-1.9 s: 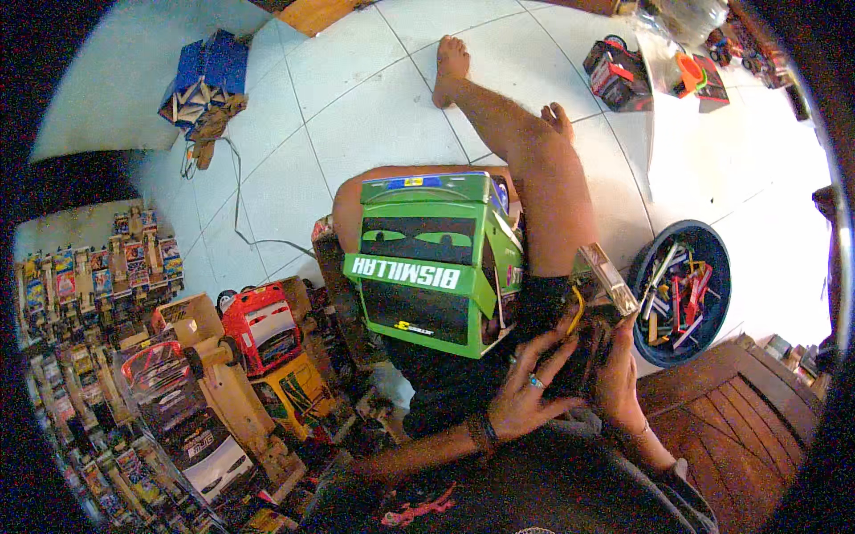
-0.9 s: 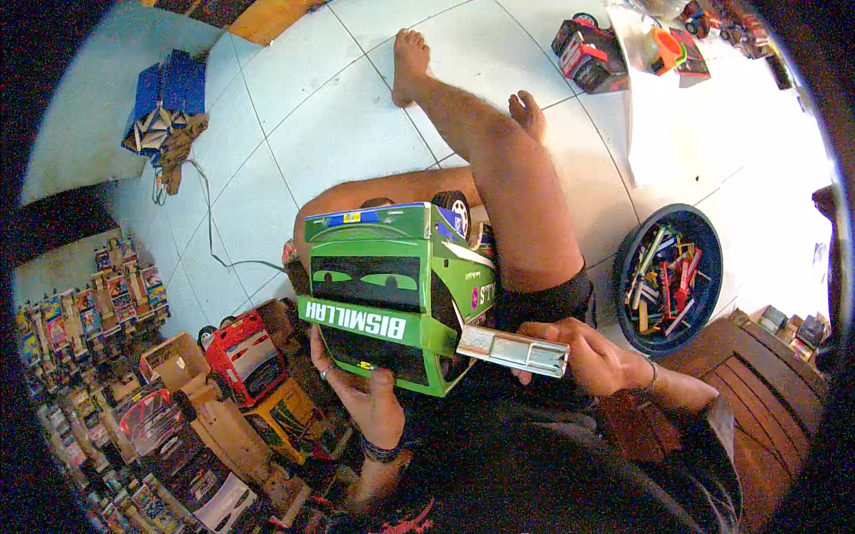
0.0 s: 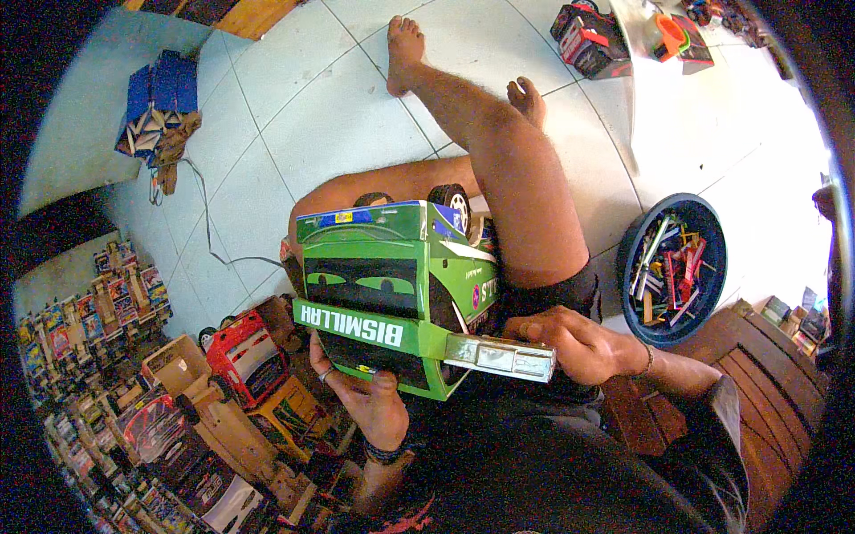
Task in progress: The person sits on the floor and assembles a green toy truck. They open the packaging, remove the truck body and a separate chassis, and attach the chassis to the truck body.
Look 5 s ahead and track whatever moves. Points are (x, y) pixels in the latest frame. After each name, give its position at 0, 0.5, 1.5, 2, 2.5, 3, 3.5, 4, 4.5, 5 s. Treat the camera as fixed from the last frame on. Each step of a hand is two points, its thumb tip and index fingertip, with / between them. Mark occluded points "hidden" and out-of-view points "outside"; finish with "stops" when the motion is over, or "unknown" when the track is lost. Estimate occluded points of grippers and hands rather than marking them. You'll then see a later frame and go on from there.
green toy bus: (385, 294) (383, 294) (384, 293) (385, 284) (377, 275) (409, 282) (430, 305) (496, 311) (520, 239) (508, 351)
metal staple gun with yellow trim: (501, 356) (498, 359) (494, 362) (500, 353) (520, 364) (603, 253) (600, 399) (404, 405) (400, 349) (397, 367)
left hand: (384, 373)/(313, 330) (386, 376)/(313, 328) (382, 374)/(309, 331) (376, 364)/(308, 326) (383, 374)/(311, 327) (378, 362)/(319, 319) (359, 419)/(307, 371) (433, 417)/(430, 384) (391, 372)/(396, 352) (416, 391)/(405, 357)
right hand: (543, 336)/(503, 352) (537, 335)/(494, 347) (525, 334)/(492, 333) (534, 330)/(502, 331) (541, 343)/(552, 324) (652, 249)/(576, 263) (614, 467)/(543, 386) (417, 504)/(411, 439) (467, 129)/(495, 129) (485, 285)/(508, 239)

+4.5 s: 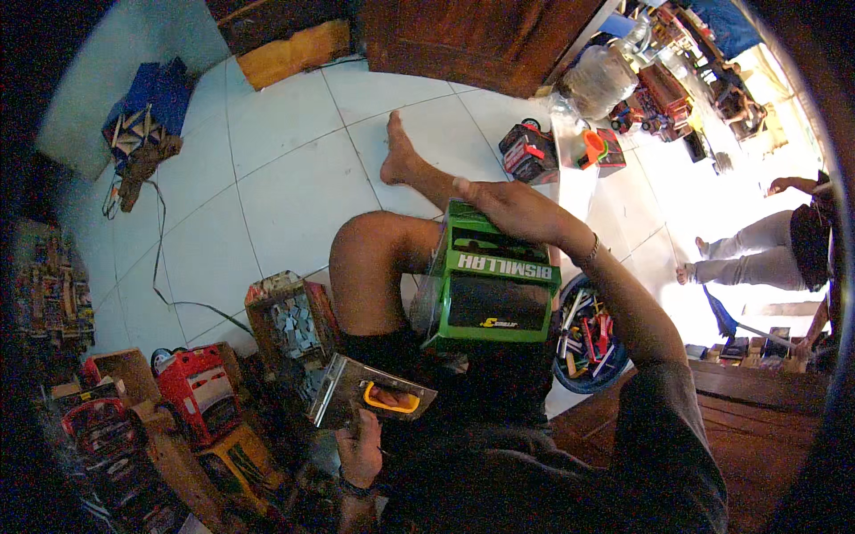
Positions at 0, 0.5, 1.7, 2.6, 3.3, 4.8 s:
green toy bus: (492, 280) (497, 346) (502, 368) (495, 379) (490, 382) (494, 288)
metal staple gun with yellow trim: (367, 394) (370, 405) (371, 402) (369, 396) (369, 390) (392, 353)
left hand: (361, 414)/(361, 399) (390, 427)/(377, 397) (386, 429)/(378, 398) (388, 425)/(375, 392) (385, 417)/(372, 388) (408, 371)/(407, 365)
right hand: (465, 203)/(474, 209) (479, 301)/(487, 277) (469, 345)/(479, 303) (444, 364)/(474, 298) (444, 372)/(468, 302) (447, 218)/(454, 204)

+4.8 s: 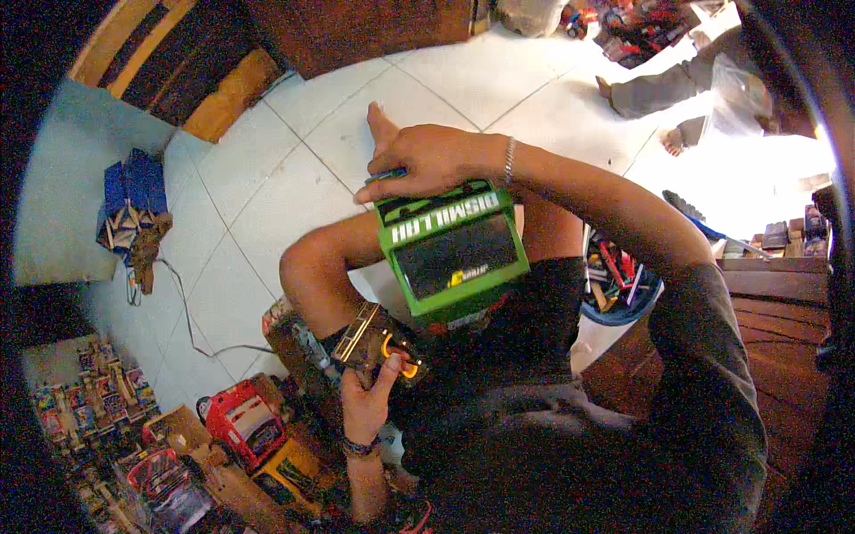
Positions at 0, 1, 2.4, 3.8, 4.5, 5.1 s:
green toy bus: (450, 251) (435, 224) (437, 217) (432, 219) (440, 237) (459, 326)
metal staple gun with yellow trim: (375, 343) (384, 325) (395, 334) (407, 343) (385, 351) (378, 367)
left hand: (394, 357)/(395, 350) (401, 338)/(406, 336) (409, 350)/(418, 348) (423, 362)/(424, 352) (400, 364)/(400, 357) (389, 383)/(386, 370)
right hand: (370, 202)/(389, 181) (366, 129)/(398, 144) (353, 118)/(378, 122) (358, 155)/(380, 138) (391, 149)/(426, 157) (427, 291)/(458, 260)

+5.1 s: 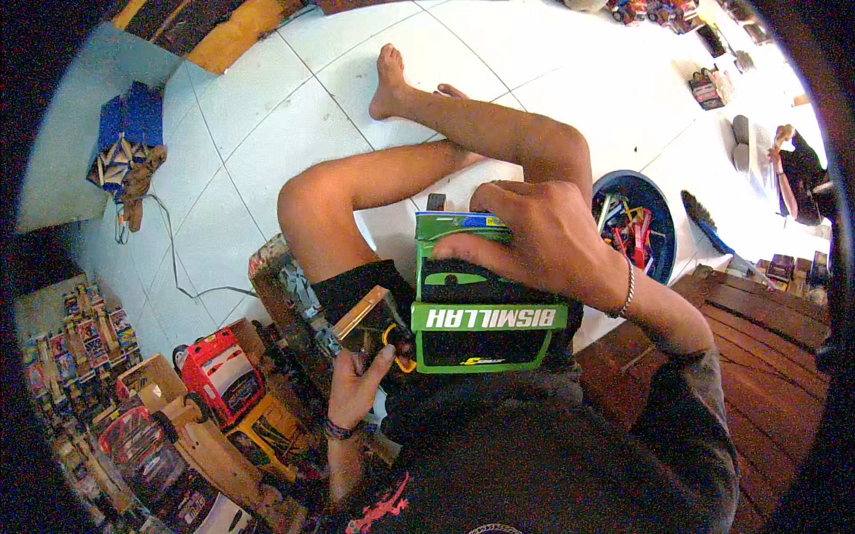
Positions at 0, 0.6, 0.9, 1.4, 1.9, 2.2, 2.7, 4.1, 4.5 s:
green toy bus: (481, 296) (471, 305) (481, 301) (484, 306) (484, 313) (482, 316) (485, 317) (459, 320) (429, 296)
metal staple gun with yellow trim: (374, 327) (370, 316) (372, 316) (364, 338) (371, 336) (372, 336) (373, 336) (383, 362) (418, 340)
right hand: (451, 252)/(489, 221) (421, 274)/(459, 223) (438, 266)/(465, 219) (432, 282)/(441, 219) (419, 301)/(414, 222) (413, 314)/(409, 231) (414, 313)/(402, 235) (436, 312)/(416, 225) (455, 303)/(422, 209)

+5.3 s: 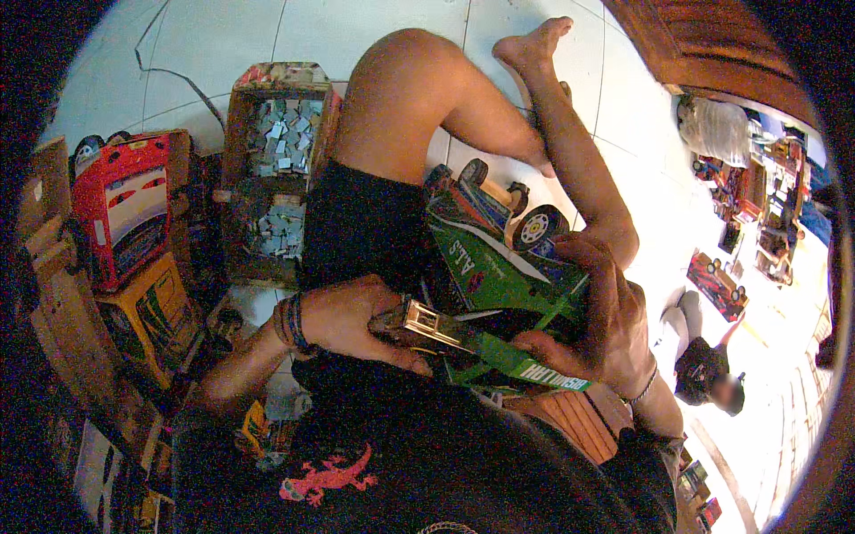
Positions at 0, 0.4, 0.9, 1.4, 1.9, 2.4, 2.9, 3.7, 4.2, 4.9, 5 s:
green toy bus: (505, 294) (504, 297) (503, 298) (500, 300) (504, 301) (505, 306) (505, 310) (523, 311) (537, 297) (552, 250) (551, 250)
metal staple gun with yellow trim: (430, 326) (429, 331) (427, 334) (425, 331) (390, 307) (433, 330) (438, 332) (409, 304) (377, 307) (435, 312) (437, 311)
left hand: (418, 374)/(399, 345) (425, 376)/(412, 348) (432, 377)/(429, 345) (434, 374)/(434, 344) (407, 355)/(419, 301) (430, 374)/(433, 339) (439, 374)/(438, 344) (417, 341)/(422, 302) (396, 334)/(393, 288) (446, 345)/(449, 302) (452, 343)/(449, 302)
right hand: (520, 339)/(573, 244) (515, 343)/(571, 248) (510, 345)/(565, 252) (506, 346)/(563, 249) (518, 331)/(567, 238) (517, 333)/(564, 244) (506, 345)/(557, 257) (523, 313)/(569, 235) (606, 254)/(606, 230) (633, 272)/(634, 268) (632, 278)/(629, 277)

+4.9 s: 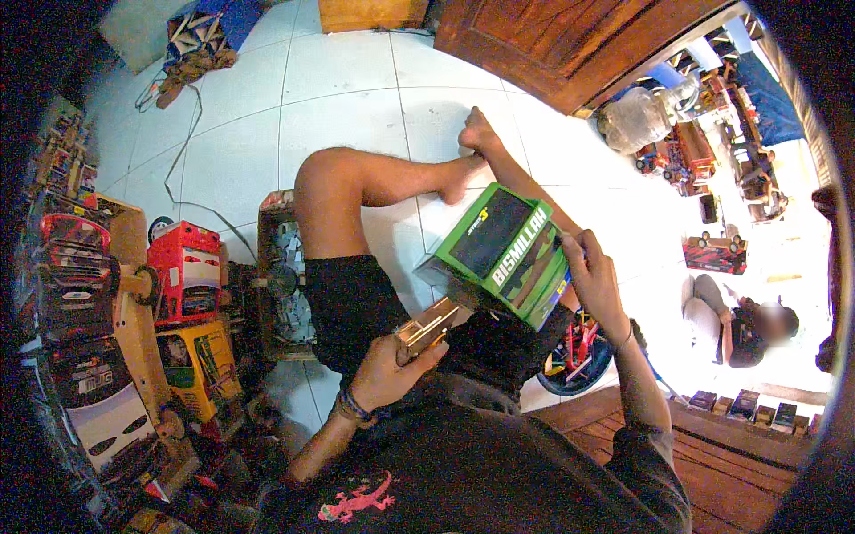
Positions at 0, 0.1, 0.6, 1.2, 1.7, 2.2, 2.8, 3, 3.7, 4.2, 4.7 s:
metal staple gun with yellow trim: (426, 330) (426, 326) (421, 288) (437, 294) (441, 296) (442, 288) (435, 282) (435, 282) (440, 284) (439, 278) (436, 277)
left hand: (441, 352)/(436, 323) (442, 345)/(435, 321) (432, 308)/(408, 296) (427, 308)/(425, 282) (418, 306)/(430, 273) (419, 297)/(432, 264) (416, 293)/(428, 256) (418, 288)/(429, 259) (438, 275)/(436, 264) (437, 269)/(434, 257) (435, 265)/(434, 254)
right hand: (566, 242)/(574, 245) (570, 248)/(576, 255) (567, 248)/(559, 237) (540, 225)/(544, 212) (542, 219)/(547, 207) (543, 216)/(547, 206) (542, 214)/(546, 205) (543, 214)/(545, 207) (542, 219)/(548, 208) stops

